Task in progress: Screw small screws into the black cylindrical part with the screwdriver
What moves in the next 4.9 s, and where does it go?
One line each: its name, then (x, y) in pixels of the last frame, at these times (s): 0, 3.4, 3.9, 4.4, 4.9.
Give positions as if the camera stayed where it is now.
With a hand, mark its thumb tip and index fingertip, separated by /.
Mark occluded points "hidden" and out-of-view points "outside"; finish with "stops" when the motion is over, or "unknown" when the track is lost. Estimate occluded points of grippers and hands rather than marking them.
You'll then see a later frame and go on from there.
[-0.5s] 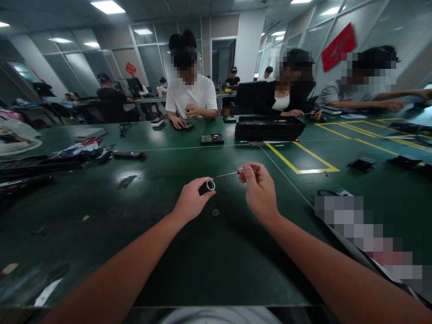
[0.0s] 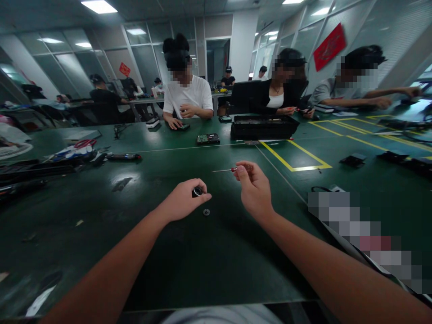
black cylindrical part with silver rim: hidden hidden hidden (68, 196) (195, 178)
right hand: (239, 167)/(235, 165) (233, 168)/(229, 172) (233, 168)/(229, 172) (234, 168)/(230, 171) (239, 166)/(235, 168)

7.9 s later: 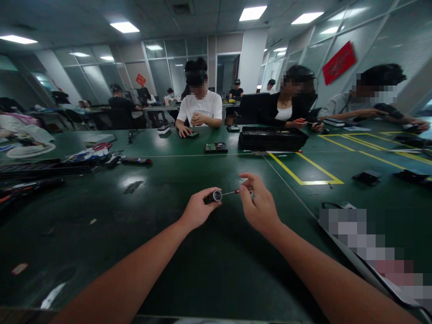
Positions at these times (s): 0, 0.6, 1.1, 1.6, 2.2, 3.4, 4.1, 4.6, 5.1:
small red-handled screwdriver: (237, 192) (238, 192) (237, 193) (235, 192) (234, 193) (241, 187) (237, 189) (241, 189) (243, 185)
black cylindrical part with silver rim: (213, 197) (213, 198) (214, 198) (214, 196) (213, 197) (212, 194) (213, 197) (212, 196) (206, 189)
left hand: (220, 204)/(222, 190) (220, 204)/(222, 191) (220, 204)/(223, 192) (220, 201)/(222, 189) (219, 202)/(221, 190) (217, 198)/(220, 187) (218, 202)/(221, 190) (217, 201)/(218, 189) (215, 189)/(213, 187)
right hand: (241, 185)/(238, 176) (240, 183)/(237, 186) (239, 184)/(236, 186) (237, 188)/(235, 184) (235, 189)/(232, 188) (248, 176)/(244, 183) (243, 183)/(240, 186) (245, 182)/(242, 185) (249, 180)/(245, 182)

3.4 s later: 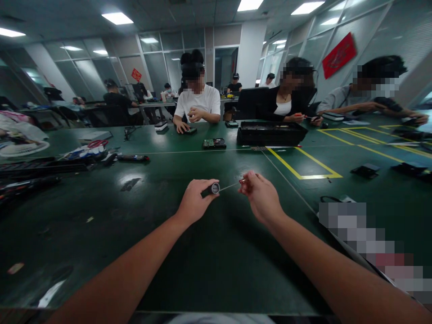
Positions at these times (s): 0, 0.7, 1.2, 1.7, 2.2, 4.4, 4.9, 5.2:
left hand: (215, 194)/(218, 182) (217, 198)/(219, 185) (216, 197)/(217, 185) (213, 184)/(211, 183) (228, 203)/(228, 207) unknown
right hand: (247, 171)/(243, 178) (241, 178)/(238, 181) (243, 177)/(241, 180) (247, 175)/(244, 177) (248, 174)/(244, 176) (243, 175)/(240, 178) stops

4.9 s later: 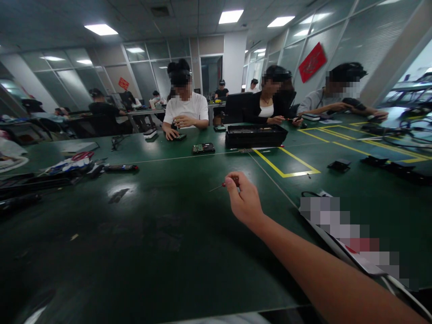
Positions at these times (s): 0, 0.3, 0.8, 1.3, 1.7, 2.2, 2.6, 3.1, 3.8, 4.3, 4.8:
small red-handled screwdriver: (223, 184) (224, 184) (230, 181) (237, 182) (228, 186) (227, 185) (225, 186) stops
black cylindrical part with silver rim: hidden hidden (157, 195) (213, 202) (209, 200) stops
right hand: (227, 179)/(225, 182) (227, 178)/(225, 181) (232, 175)/(230, 168) (246, 172)/(239, 176) (229, 179)/(228, 182) (230, 178)/(228, 181) (228, 181)/(227, 180) (231, 180)/(227, 180) (232, 183)/(228, 180) (230, 180)/(227, 174) (228, 180)/(226, 183)

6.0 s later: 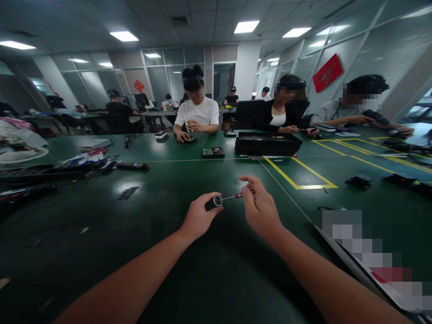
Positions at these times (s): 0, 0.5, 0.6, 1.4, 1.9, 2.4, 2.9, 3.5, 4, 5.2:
small red-handled screwdriver: (238, 196) (237, 194) (237, 196) (236, 196) (237, 197) (235, 196) (235, 196) (235, 194) (237, 191) (245, 187)
left hand: (221, 208)/(222, 195) (220, 208)/(221, 195) (220, 208)/(221, 196) (220, 208)/(221, 196) (219, 208)/(221, 196) (218, 207)/(219, 194) (218, 207)/(219, 195) (217, 207)/(218, 195) (218, 206)/(220, 194) (214, 201)/(214, 197)
right hand: (243, 187)/(238, 179) (241, 188)/(237, 182) (241, 186)/(235, 186) (239, 189)/(234, 187) (240, 187)/(235, 187) (240, 188)/(236, 184) (241, 188)/(236, 184) (239, 187)/(237, 191) (245, 181)/(241, 187) (254, 178)/(249, 183)

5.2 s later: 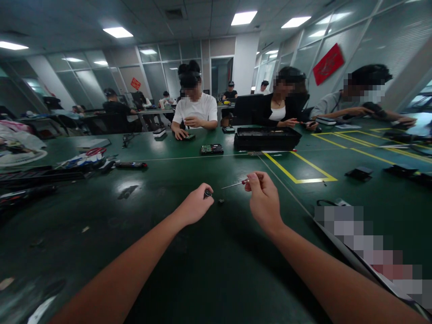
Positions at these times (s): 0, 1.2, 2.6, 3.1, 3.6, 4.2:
small red-handled screwdriver: (242, 182) (237, 189) (234, 191) (235, 190) (235, 185) (246, 188)
black cylindrical part with silver rim: hidden hidden hidden hidden (80, 195) (218, 205)
right hand: (251, 173)/(247, 178) (242, 178)/(238, 187) (239, 179)/(236, 187) (239, 178)/(237, 187) (241, 178)/(237, 181) (257, 174)/(251, 179)

